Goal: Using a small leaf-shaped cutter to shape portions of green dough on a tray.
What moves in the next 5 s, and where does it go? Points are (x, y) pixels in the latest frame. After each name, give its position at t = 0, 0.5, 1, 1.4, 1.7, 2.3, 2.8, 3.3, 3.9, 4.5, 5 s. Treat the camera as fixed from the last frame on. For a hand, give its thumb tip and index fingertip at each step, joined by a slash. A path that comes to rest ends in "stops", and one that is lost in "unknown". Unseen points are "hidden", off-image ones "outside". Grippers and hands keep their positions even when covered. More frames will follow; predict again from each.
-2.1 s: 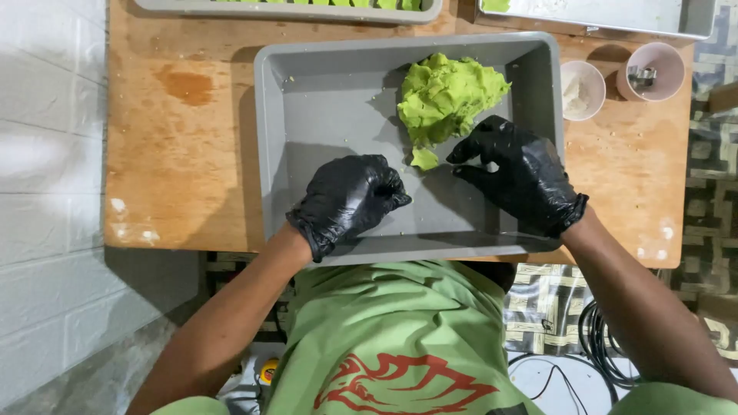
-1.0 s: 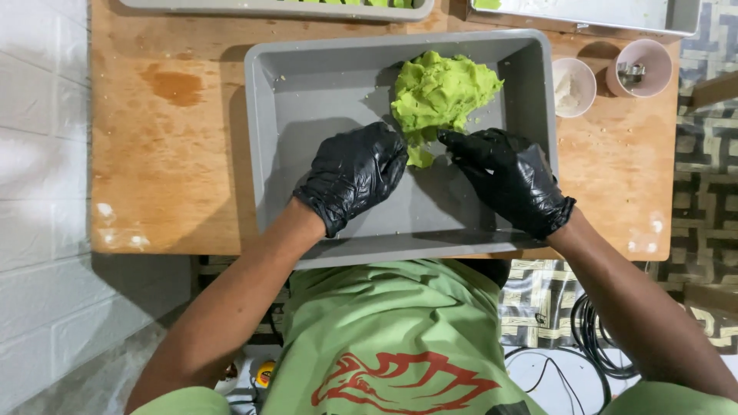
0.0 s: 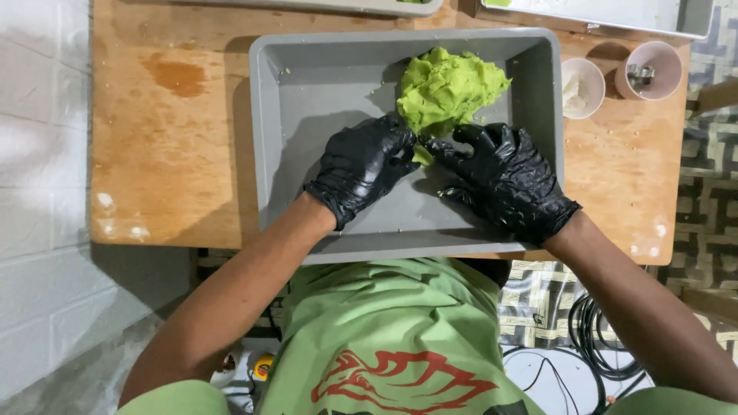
small metal leaf-shaped cutter: hidden (402, 144) (403, 138) (410, 152) (414, 154) (417, 155) (417, 155) (428, 148) (420, 158) (396, 93) (395, 95)
left hand: (414, 165)/(414, 137) (391, 142)/(378, 144) (393, 145)/(396, 126) (409, 169)/(407, 132) (412, 161)/(407, 141) (416, 158)/(410, 136) (418, 157)/(413, 132) (414, 157)/(410, 130) (427, 168)/(416, 172) (390, 104)/(385, 120) (389, 104)/(381, 123)
right hand: (447, 199)/(432, 155) (429, 198)/(418, 150) (433, 196)/(419, 146) (434, 174)/(428, 145) (431, 163)/(426, 147) (438, 165)/(441, 147) (440, 163)/(440, 149) (444, 157)/(440, 137) (425, 152)/(446, 142) (485, 162)/(489, 141) (470, 159)/(481, 158)

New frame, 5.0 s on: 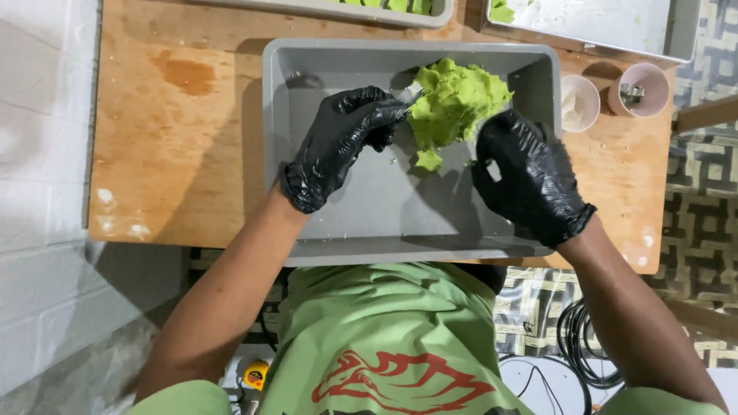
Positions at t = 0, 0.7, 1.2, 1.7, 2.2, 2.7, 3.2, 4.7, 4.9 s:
small metal leaf-shaped cutter: (409, 95) (409, 97) (410, 97) (410, 96) (419, 105) (452, 178) (443, 179) (434, 180) (433, 181)
leaf-shaped green dough piece: (428, 160) (422, 161) (422, 162) (427, 169) (495, 71) outside outside hidden hidden
left hand: (404, 103)/(394, 122) (400, 105)/(395, 120) (403, 103)/(395, 119) (402, 104)/(396, 119) (408, 116)/(405, 124) (449, 184)/(444, 163) (440, 196)/(432, 187) (430, 184)/(422, 171) (426, 186)/(419, 174)
right hand: (474, 162)/(485, 161) (419, 167)/(411, 136) (416, 170)/(410, 145) (419, 173)/(414, 153) (486, 80)/(497, 41) outside outside (492, 123)/(491, 111) (492, 147)/(487, 132)

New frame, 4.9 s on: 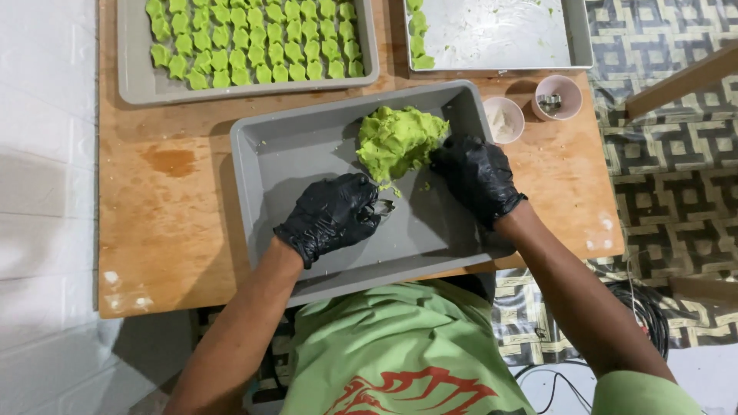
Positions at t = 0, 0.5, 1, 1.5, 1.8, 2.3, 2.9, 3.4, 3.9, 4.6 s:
small green dough portion: hidden (428, 187) (413, 195) (396, 203) (393, 204) (388, 205) (390, 204) (392, 202) (389, 208) (386, 209)
left hand: (378, 212)/(370, 204) (373, 214)/(365, 207) (376, 210)/(367, 204) (387, 214)/(382, 195) (390, 212)/(384, 191) (387, 215)/(383, 199) (388, 210)/(386, 189) (390, 211)/(384, 196) (389, 216)/(383, 200) (422, 198)/(418, 164)
right hand: (436, 169)/(430, 157) (433, 189)/(436, 177) (411, 198)/(409, 179) (391, 209)/(389, 192) (384, 216)/(380, 207) (407, 213)/(397, 202) (404, 222)/(393, 209) (404, 229)/(396, 213) (403, 220)/(393, 204) (574, 204)/(468, 97)

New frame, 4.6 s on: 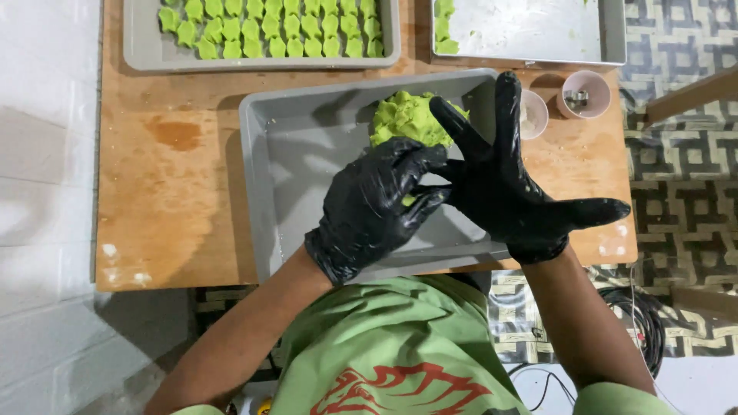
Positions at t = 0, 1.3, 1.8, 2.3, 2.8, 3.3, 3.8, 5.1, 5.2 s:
small metal leaf-shaped cutter: (408, 201) (408, 201) (408, 201) (408, 201) (408, 201) (408, 201) (408, 201) (393, 195) (394, 195)
left hand: (442, 189)/(441, 153) (463, 232)/(471, 199) (475, 219)/(503, 182) (479, 231)/(489, 207) (480, 225)/(482, 205) (404, 214)/(396, 183) (395, 214)/(380, 171) (405, 206)/(401, 175) (407, 203)/(400, 174)
right hand: (619, 207)/(507, 82) (545, 194)/(444, 129) (617, 207)/(546, 72) (517, 232)/(494, 130) (445, 200)/(445, 159) (412, 181)/(400, 181) (413, 192)/(398, 185) (425, 199)/(420, 194) (427, 199)/(411, 192)

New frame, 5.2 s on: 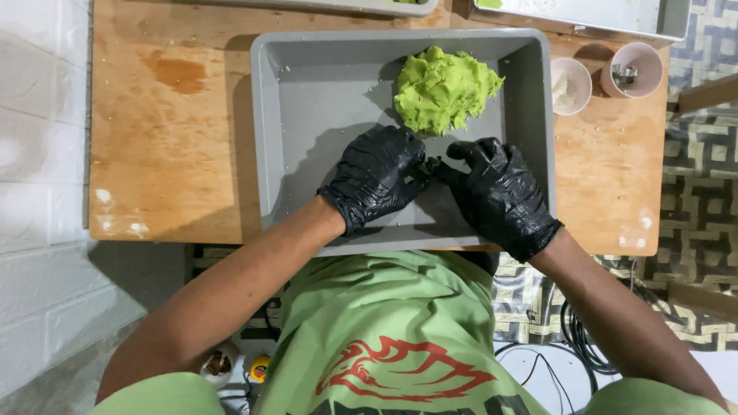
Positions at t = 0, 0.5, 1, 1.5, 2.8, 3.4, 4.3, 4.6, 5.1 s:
left hand: (424, 177)/(422, 144) (427, 172)/(417, 151) (420, 167)/(410, 161) (424, 162)/(417, 144) (422, 169)/(416, 141) (425, 167)/(418, 147) (429, 167)/(425, 142) (425, 166)/(421, 142) (423, 165)/(418, 145)
right hand: (450, 174)/(434, 165) (431, 173)/(432, 147) (461, 175)/(436, 157) (453, 177)/(429, 165) (448, 167)/(439, 146) (442, 185)/(431, 166) (430, 183)/(431, 121) (450, 196)/(443, 160) (442, 189)/(437, 153)

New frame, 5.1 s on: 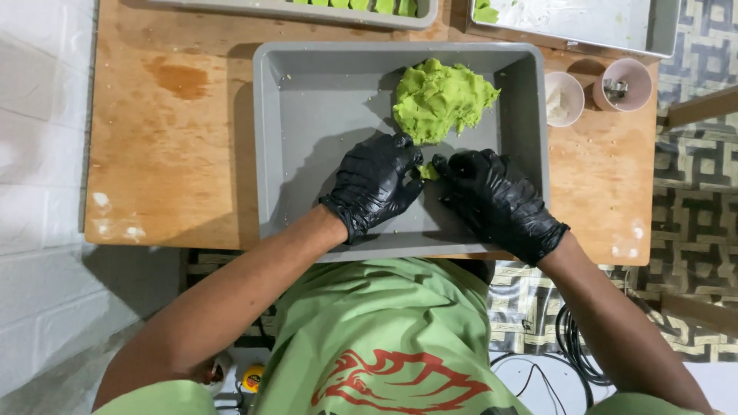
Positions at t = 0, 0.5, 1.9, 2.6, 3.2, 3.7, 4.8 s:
right hand: (439, 196)/(434, 161) (453, 186)/(450, 154) (453, 192)/(436, 164) (473, 151)/(475, 127) (448, 169)/(446, 153) (446, 170)/(445, 152) (444, 179)/(439, 159)

